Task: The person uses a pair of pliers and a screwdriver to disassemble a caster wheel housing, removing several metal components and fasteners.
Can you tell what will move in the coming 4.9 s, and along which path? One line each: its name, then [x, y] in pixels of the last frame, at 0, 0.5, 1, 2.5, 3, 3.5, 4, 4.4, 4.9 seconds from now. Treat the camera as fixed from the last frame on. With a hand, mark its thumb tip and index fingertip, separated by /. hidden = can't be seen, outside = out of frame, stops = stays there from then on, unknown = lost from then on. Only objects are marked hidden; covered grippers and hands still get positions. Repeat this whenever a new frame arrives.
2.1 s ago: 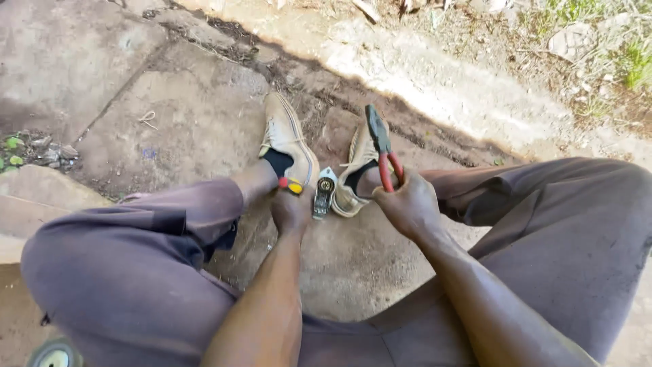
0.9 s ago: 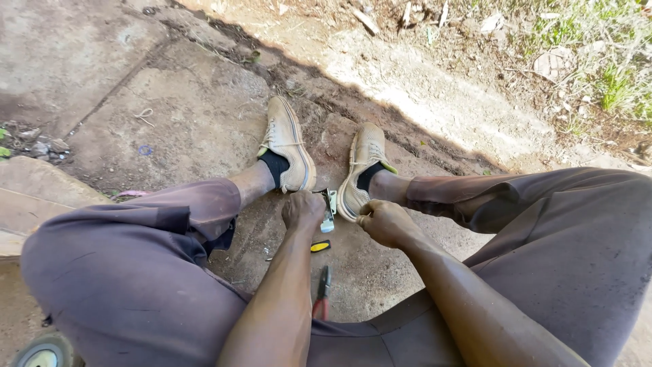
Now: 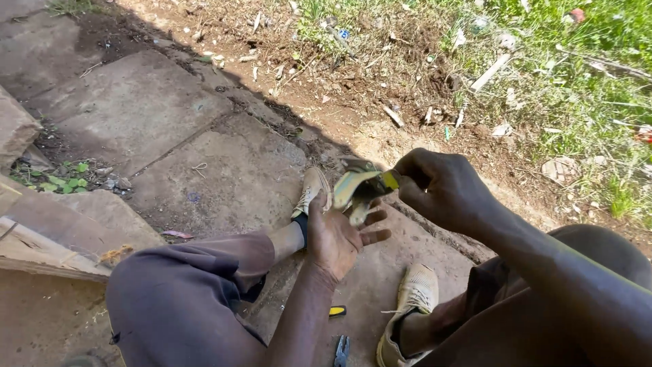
metal caster wheel housing: [362, 190] [343, 206] [333, 198] [321, 205] [314, 195] [328, 202] [332, 206] [335, 207] [341, 204]
left hand: [322, 187]/[364, 191] [314, 182]/[336, 184] [306, 179]/[323, 164] [281, 179]/[305, 182] [266, 174]/[298, 165] [289, 176]/[314, 180] [302, 180]/[321, 188] [304, 178]/[326, 189] [310, 177]/[340, 193]
right hand: [401, 187]/[398, 180] [365, 195]/[364, 194] [366, 214]/[364, 210] [350, 241]/[348, 184] [351, 236]/[346, 184] [355, 220]/[348, 173] [361, 205]/[349, 191] [378, 184]/[368, 172] [371, 182]/[365, 178]

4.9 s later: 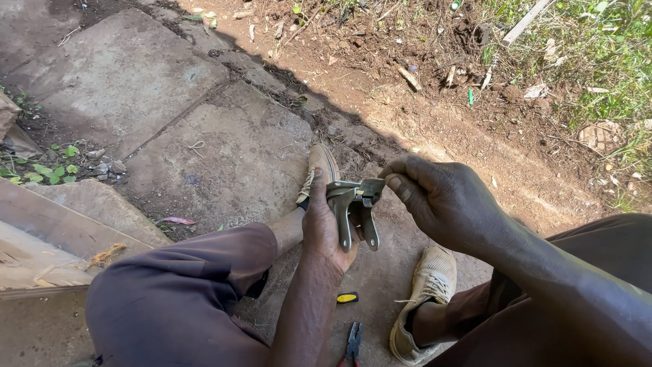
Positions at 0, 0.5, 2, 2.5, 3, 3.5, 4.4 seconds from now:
left hand: [316, 169]/[352, 187] [318, 166]/[346, 187] [326, 168]/[353, 191] [326, 168]/[354, 191] [327, 169]/[353, 192] [328, 172]/[352, 196] [304, 168]/[337, 190]
right hand: [391, 183]/[383, 175] [396, 166]/[387, 174] [395, 175]/[390, 174] [393, 177]/[390, 177] [395, 176]/[392, 175] [385, 184]/[386, 179] [376, 245]/[373, 194]

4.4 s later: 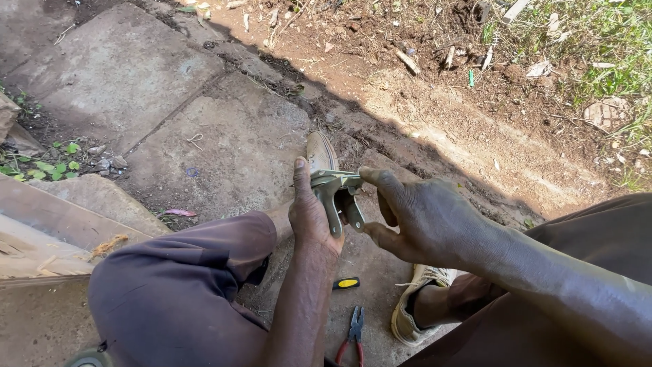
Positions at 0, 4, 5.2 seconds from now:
metal caster wheel housing: [337, 195] [393, 218] [383, 232]
left hand: [297, 155]/[332, 176] [392, 209]/[390, 194] [374, 190]/[388, 215]

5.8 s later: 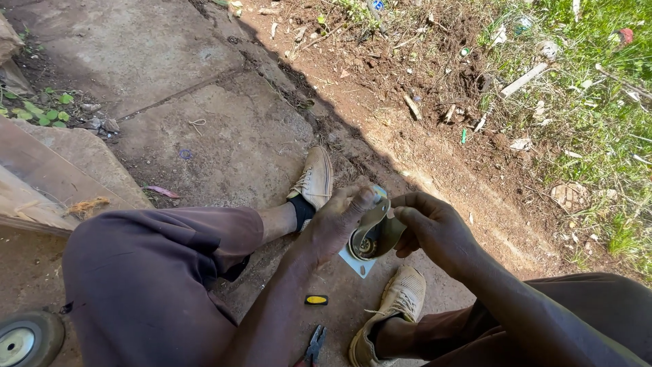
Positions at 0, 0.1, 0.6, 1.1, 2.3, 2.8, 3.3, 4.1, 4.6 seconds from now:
metal caster wheel housing: [371, 234] [376, 223] [338, 192] [326, 196] [304, 186] [301, 183] [310, 185] [325, 185] [344, 188]
red-handled pliers: [314, 348] [314, 348] [314, 348] [314, 348] [289, 340] [294, 299] [385, 250] [381, 264] [394, 267]
left hand: [367, 192]/[355, 192] [369, 201]/[358, 186] [330, 178]/[310, 165] [311, 174]/[301, 161] [293, 167]/[279, 156] [278, 163]/[272, 157] [289, 166]/[282, 159] [319, 166]/[305, 155] [337, 174]/[316, 144]
right hand: [399, 211]/[391, 206] [408, 207]/[403, 203] [366, 199]/[363, 209] [315, 326]/[334, 336] [300, 342]/[302, 344] [325, 322]/[312, 309] [385, 289]/[381, 271] [388, 298]/[362, 273] [366, 286]/[359, 286]

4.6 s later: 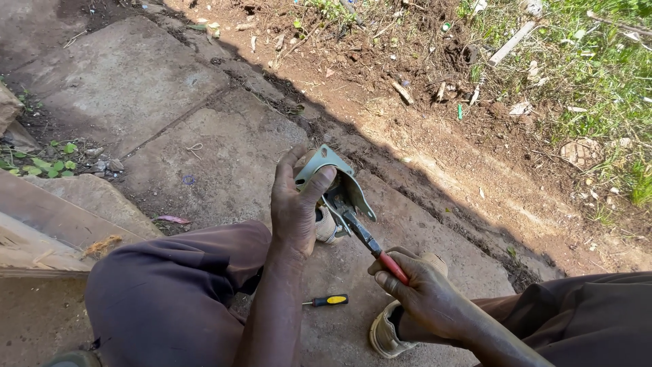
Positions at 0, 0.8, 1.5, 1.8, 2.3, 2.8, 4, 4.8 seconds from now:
metal caster wheel housing: [338, 183] [354, 200] [344, 193] [344, 194] [357, 206] [354, 201] [331, 198] [332, 200]
red-handled pliers: [377, 251] [376, 257] [363, 257] [361, 261] [363, 273] [364, 269] [378, 262] [389, 249]
left hand: [327, 172]/[305, 146] [319, 185]/[377, 199] [324, 173]/[342, 179] [311, 177]/[340, 176] [334, 185]/[356, 206] [329, 183]/[353, 196] [300, 185]/[342, 187] [302, 185]/[348, 188]
right hand: [377, 275]/[371, 276] [381, 279]/[374, 285] [371, 282]/[365, 289] [365, 278]/[371, 280] [369, 294]/[370, 314] [363, 294]/[364, 317] [371, 290]/[367, 295] [384, 275]/[394, 289]

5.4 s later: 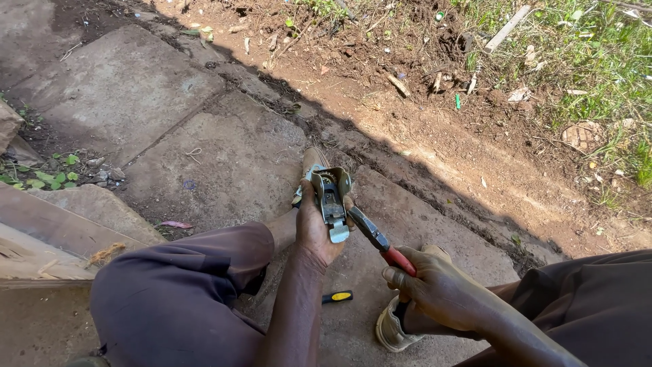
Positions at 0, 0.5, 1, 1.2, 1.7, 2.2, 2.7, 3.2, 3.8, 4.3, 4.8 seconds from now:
metal caster wheel housing: [331, 199] [329, 195] [327, 196] [326, 197] [335, 204] [361, 217] [372, 247] [373, 228] [357, 221] [363, 227] [365, 236]
red-handled pliers: [383, 245] [387, 246] [394, 241] [394, 245] [398, 241] [437, 217] [436, 240] [425, 244] [399, 248] [399, 257] [401, 264]
left hand: [302, 181]/[345, 180] [299, 179]/[342, 174] [299, 181]/[345, 182] [306, 179]/[339, 188] [313, 185]/[350, 195] [351, 193]/[374, 217] [381, 225]/[381, 254] [335, 187]/[362, 204] [323, 181]/[360, 198] [336, 184]/[359, 205] [338, 187]/[364, 211]
right hand: [384, 270]/[395, 287] [388, 271]/[407, 285] [395, 270]/[400, 277] [396, 270]/[399, 275] [402, 267]/[405, 270] [441, 240]/[440, 237] [448, 248]/[427, 231] [437, 260]/[419, 247] [410, 264]/[397, 240] [402, 278]/[409, 280] [402, 285]/[418, 297]

